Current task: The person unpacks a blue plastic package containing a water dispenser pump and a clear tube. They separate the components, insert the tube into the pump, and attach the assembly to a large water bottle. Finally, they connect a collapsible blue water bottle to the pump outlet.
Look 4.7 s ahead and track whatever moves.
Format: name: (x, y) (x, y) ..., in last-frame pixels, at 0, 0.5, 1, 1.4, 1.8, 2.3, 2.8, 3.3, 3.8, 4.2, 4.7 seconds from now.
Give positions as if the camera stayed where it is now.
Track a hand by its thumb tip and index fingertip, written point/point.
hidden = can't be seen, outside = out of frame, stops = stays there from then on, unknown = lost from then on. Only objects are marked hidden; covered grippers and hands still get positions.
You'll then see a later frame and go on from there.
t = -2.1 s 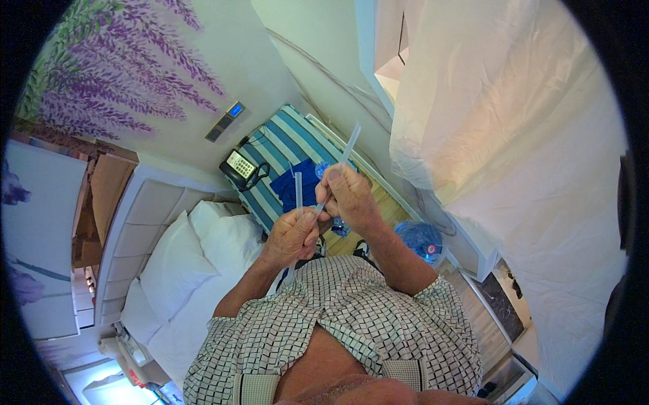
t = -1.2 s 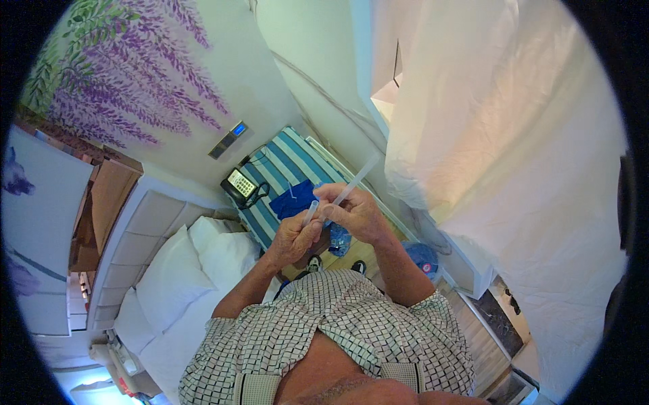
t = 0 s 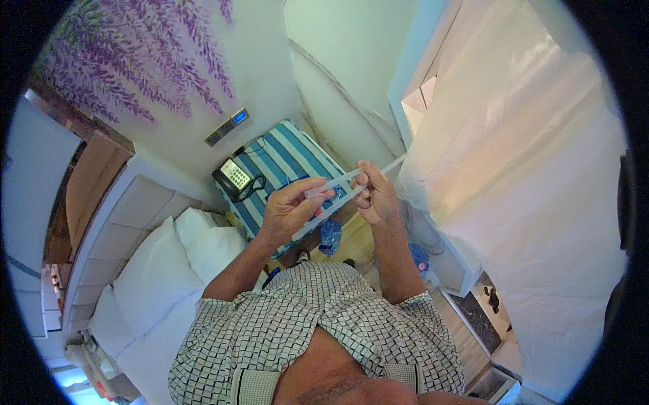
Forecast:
shorter clear plastic tube: (333, 183) (286, 185) (290, 217) (323, 215) (336, 218) (332, 204) (340, 208) (345, 222) (363, 223) (359, 217) (349, 217)
longer clear plastic tube: (350, 195) (358, 193) (359, 190) (371, 176) (380, 170) (388, 167) (370, 197) (395, 196) (407, 193) (396, 187) (390, 181)
left hand: (319, 199)/(323, 181) (291, 188)/(297, 179) (308, 215)/(311, 211) (334, 217)/(337, 210) (341, 218)/(344, 214) (325, 217)/(330, 215) (333, 217)/(338, 216) (348, 219)/(355, 220) (352, 232)/(359, 230) (347, 231)/(354, 229) (340, 231)/(348, 227)
right hand: (372, 163)/(361, 164) (386, 169)/(374, 170) (392, 169)/(379, 169) (387, 162)/(371, 161) (393, 153)/(378, 153) (393, 158)/(377, 159) (353, 201)/(345, 195) (415, 174)/(399, 174) (431, 176)/(414, 169) (426, 173)/(405, 167) (407, 166)/(386, 166)

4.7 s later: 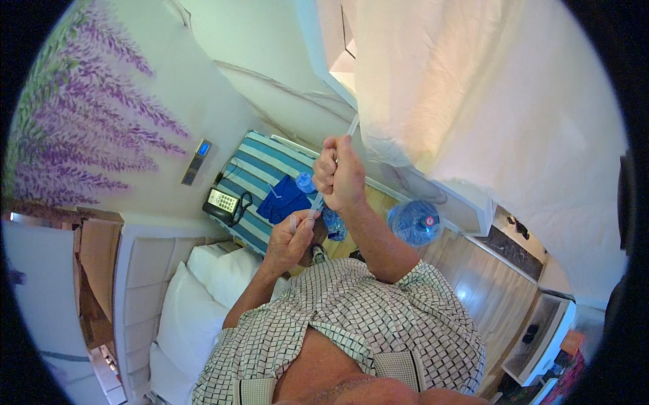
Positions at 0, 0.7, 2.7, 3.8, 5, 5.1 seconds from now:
shorter clear plastic tube: (314, 207) (318, 201) (300, 201) (263, 220) (254, 208) (251, 207)
longer clear plastic tube: (338, 157) (339, 150) (377, 186) (349, 193) (355, 194) (354, 199)
left hand: (310, 224)/(318, 216) (312, 215)/(323, 213) (292, 207)/(295, 196) (307, 215)/(307, 201) (228, 203)/(241, 209) (222, 196)/(244, 198)
right hand: (349, 135)/(327, 144) (353, 123)/(336, 135) (330, 199)/(324, 192) (334, 201)/(331, 194) (323, 203)/(317, 195) (315, 207)/(310, 199)

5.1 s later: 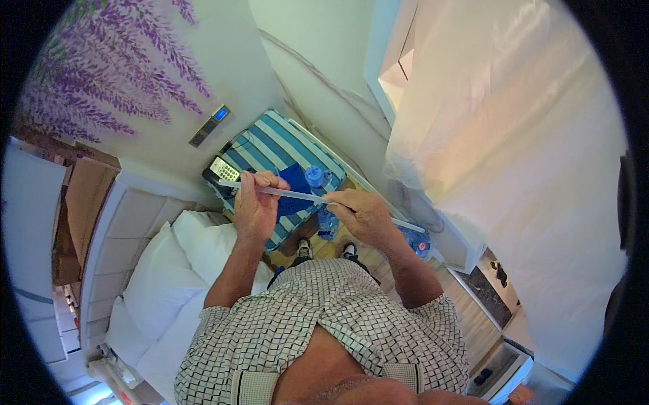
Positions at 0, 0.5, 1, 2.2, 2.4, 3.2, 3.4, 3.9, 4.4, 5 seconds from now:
shorter clear plastic tube: (268, 190) (243, 181) (248, 175) (249, 165) (271, 159) (349, 261) (361, 277) (341, 285) (339, 280) (339, 273)
longer clear plastic tube: (373, 212) (342, 220) (343, 225) (293, 205) (313, 209) (372, 272) (380, 281) (361, 286) (361, 278) (362, 262)
left hand: (240, 171)/(263, 180) (231, 160)/(251, 176) (220, 167)/(245, 154) (248, 159)/(258, 157) (265, 141)/(273, 140) (367, 273)/(366, 271) (358, 276)/(357, 275) (341, 283)/(340, 283) (340, 279)/(340, 279) (342, 273)/(342, 273)
right hand: (333, 208)/(330, 199) (298, 205)/(298, 197) (299, 204)/(300, 202) (285, 201)/(289, 203) (321, 225)/(324, 227) (377, 276)/(377, 274) (413, 257)/(413, 257) (411, 250)/(414, 251) (416, 253)/(420, 257) (390, 260)/(386, 262)

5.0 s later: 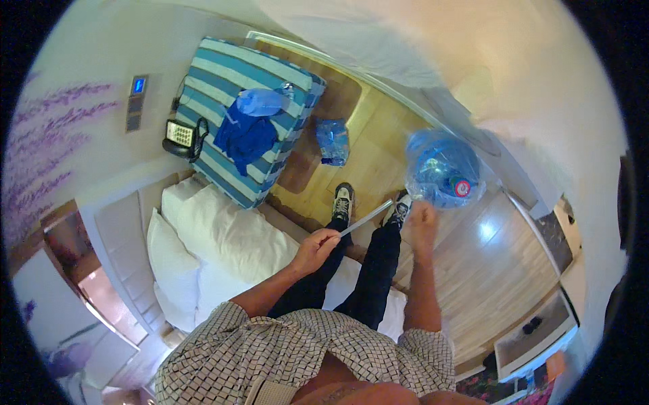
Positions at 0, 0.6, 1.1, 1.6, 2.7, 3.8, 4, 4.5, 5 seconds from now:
shorter clear plastic tube: (333, 239) (285, 241) (248, 236) (251, 239) (290, 236) (356, 254) (347, 255) (341, 231) (398, 249)
longer clear plastic tube: (369, 216) (293, 208) (248, 198) (249, 204) (317, 202) (390, 188) (379, 191) (362, 189) (440, 242)
left hand: (336, 241)/(338, 237) (285, 243)/(286, 242) (249, 236)/(251, 234) (252, 239)/(254, 238) (297, 237)/(295, 234) (382, 222)/(384, 221) (370, 225)/(372, 223) (353, 226)/(356, 224) (399, 252)/(402, 245)
right hand: (417, 205)/(412, 207) (331, 215)/(334, 212) (305, 207)/(312, 205) (284, 176)/(290, 172) (449, 203)/(465, 199) (448, 193)/(459, 192) (447, 186)/(458, 185) (462, 159)/(464, 163) (406, 247)/(400, 238)

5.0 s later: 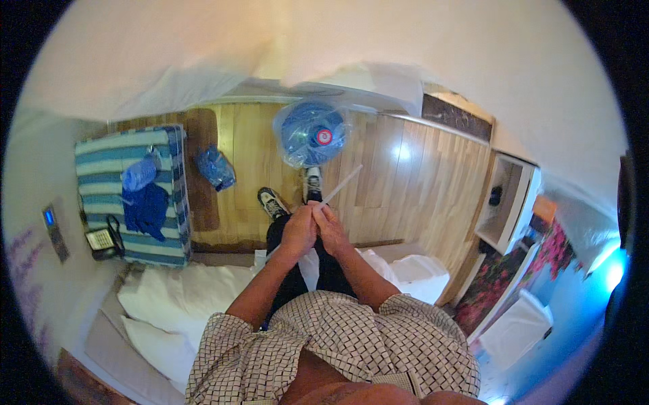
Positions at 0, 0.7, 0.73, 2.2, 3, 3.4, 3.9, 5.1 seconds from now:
shorter clear plastic tube: (312, 213) (328, 223) (329, 224) (327, 215) stops
longer clear plastic tube: (343, 184) (336, 175) (335, 175) (321, 169) (326, 167) (324, 168) (320, 169) (325, 166)
left hand: (314, 215)/(313, 208) (311, 149)/(306, 129) (310, 148)/(306, 128) (324, 133)/(312, 132) (306, 127)/(295, 120) (317, 138)/(301, 129) (309, 140)/(302, 129) (308, 142)/(302, 131)
right hand: (316, 207)/(309, 204) (330, 190)/(323, 191) (329, 190)/(322, 191) (320, 187)/(314, 189) (325, 183)/(317, 185) (324, 184)/(315, 186) (319, 186)/(311, 188) (321, 181)/(316, 182)

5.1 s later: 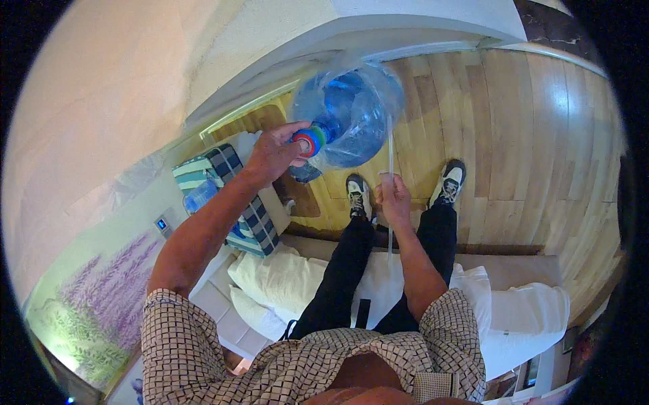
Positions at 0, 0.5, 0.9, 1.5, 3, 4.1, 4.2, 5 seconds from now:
shorter clear plastic tube: (390, 231) (396, 233) (394, 244) (310, 272) hidden (224, 280) (223, 280) (234, 290)
longer clear plastic tube: (391, 152) (403, 167) (404, 180) (262, 218) (212, 246) (211, 228) (211, 228) (215, 234)
left hand: (306, 144)/(308, 126) (313, 154)/(309, 139) (331, 156)/(323, 136) (273, 230)/(289, 230) (220, 265)/(224, 259) (218, 249)/(225, 246) (218, 249)/(225, 245) (223, 253)/(231, 251)
right hand: (385, 177)/(380, 178) (394, 196)/(390, 196) (393, 212)/(388, 212) (365, 262)/(371, 248) (404, 376)/(406, 365) (368, 381)/(366, 377) (368, 381)/(366, 378) (372, 385)/(371, 382)

